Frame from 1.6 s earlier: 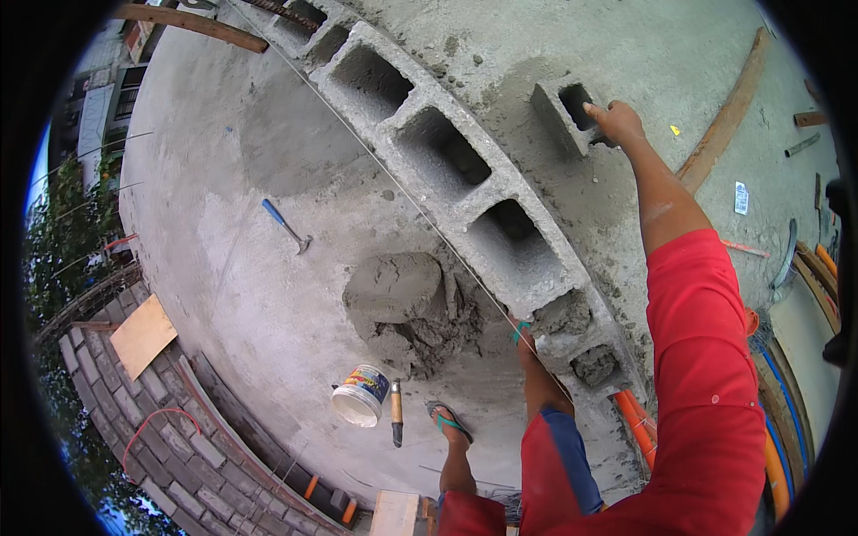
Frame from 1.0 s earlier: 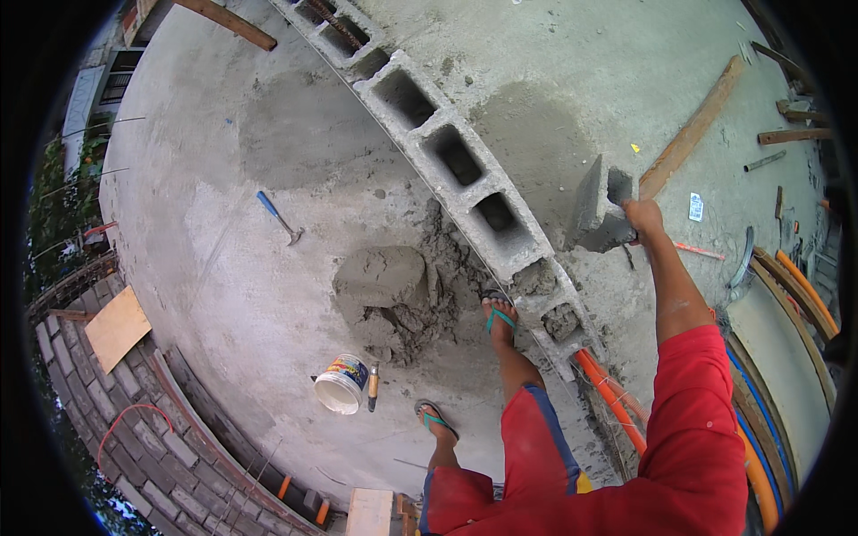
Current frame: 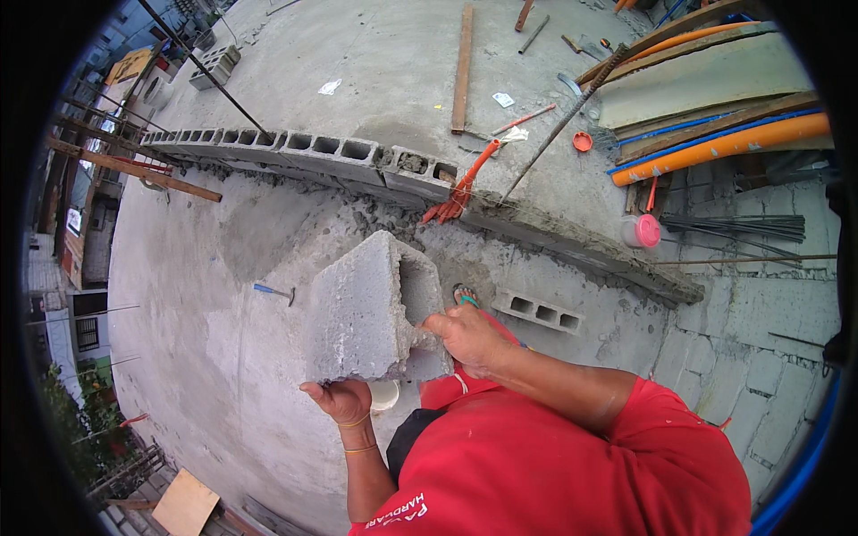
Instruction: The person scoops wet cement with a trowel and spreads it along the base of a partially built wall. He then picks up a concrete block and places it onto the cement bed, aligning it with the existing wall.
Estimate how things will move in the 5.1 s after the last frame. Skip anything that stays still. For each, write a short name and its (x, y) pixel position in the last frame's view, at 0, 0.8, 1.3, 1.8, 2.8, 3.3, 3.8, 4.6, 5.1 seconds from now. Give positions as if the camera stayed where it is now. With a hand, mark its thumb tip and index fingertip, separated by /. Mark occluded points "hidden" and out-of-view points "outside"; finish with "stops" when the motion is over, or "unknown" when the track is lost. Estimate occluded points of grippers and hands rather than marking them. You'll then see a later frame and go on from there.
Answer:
short broken concrete block: (378, 311) (695, 417) (780, 335) (715, 31) (538, 176) (518, 189) (504, 192) (494, 192) (495, 192)
left hand: (295, 383)/(313, 334) (561, 370)/(608, 345) (711, 211)/(725, 234) (483, 184)/(492, 191) (510, 328)/(512, 329) (512, 258)/(509, 256) (490, 211)/(494, 217) (481, 215)/(484, 220) (487, 217)/(493, 217)
right hand: (419, 317)/(421, 336) (718, 390)/(722, 358) (787, 325)/(788, 298) (762, 51)/(743, 30) (557, 164)/(553, 155) (537, 181)/(537, 172) (520, 185)/(524, 176) (503, 185)/(508, 178) (502, 186)/(508, 176)

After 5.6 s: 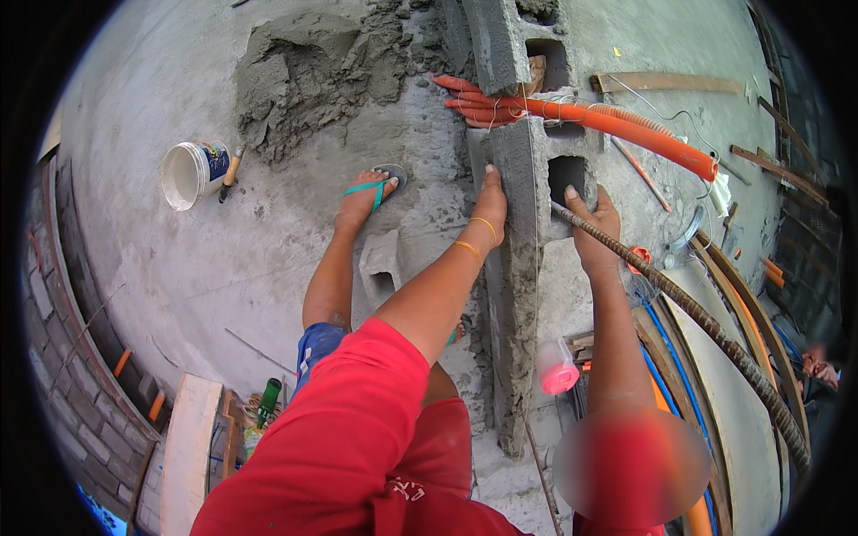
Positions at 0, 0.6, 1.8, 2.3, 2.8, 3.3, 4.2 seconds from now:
short broken concrete block: (547, 177) (545, 174) (542, 174) (534, 162) (509, 125) stops
full three-hole concrete block: (381, 271) (381, 271) (381, 271) (381, 271) (381, 271) (381, 271) (366, 284)
left hand: (489, 165)/(499, 178) (487, 151)/(513, 164) (487, 178)/(519, 182) (489, 172)/(504, 179) (469, 264)/(458, 250) (392, 355)/(382, 339) (371, 265)/(366, 243)
right hand: (564, 187)/(582, 182) (564, 206)/(565, 184) (566, 205)/(567, 183) (567, 188)/(577, 177) (564, 320)/(562, 303) (436, 379)/(441, 373) (404, 350)/(418, 337)

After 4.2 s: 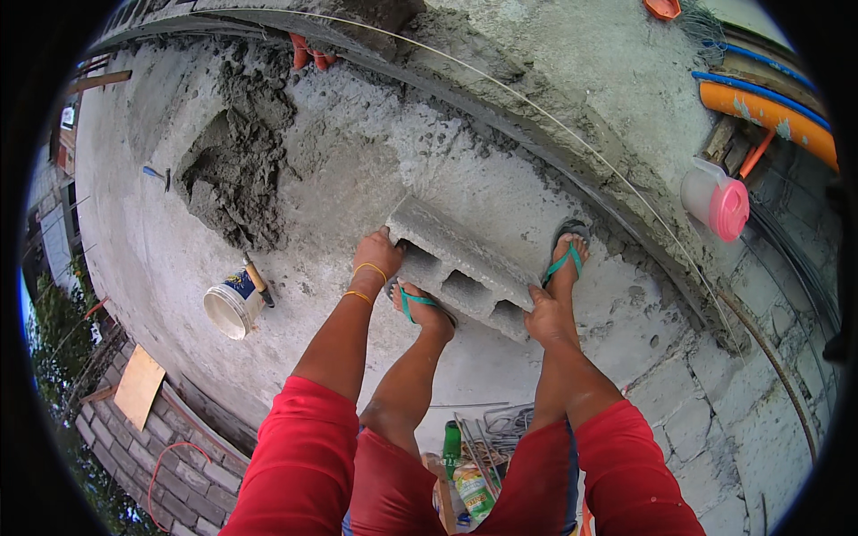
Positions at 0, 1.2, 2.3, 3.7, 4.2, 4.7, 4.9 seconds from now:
full three-hole concrete block: (464, 272) (623, 105) (575, 93) (585, 64) (571, 63) (554, 92) (555, 91)
right hand: (525, 311)/(532, 285) (816, 279)/(817, 218) (702, 193)/(698, 170) (700, 178)/(708, 152) (691, 178)/(698, 140) (691, 188)/(677, 142) (694, 190)/(676, 148)

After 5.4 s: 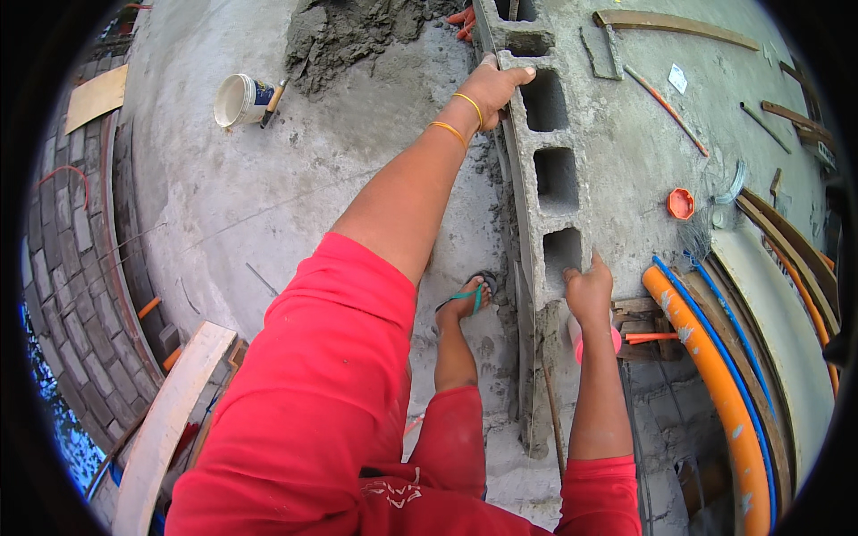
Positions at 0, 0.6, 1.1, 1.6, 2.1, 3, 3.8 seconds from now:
full three-hole concrete block: (551, 177) (559, 176) (552, 175) (552, 174) (551, 178) (553, 175) (532, 169)
left hand: (533, 71)/(509, 57) (537, 72)/(494, 53) (528, 73)/(525, 62) (527, 76)/(523, 67) (530, 85)/(510, 56) (524, 73)/(502, 54) (501, 66)/(488, 56)

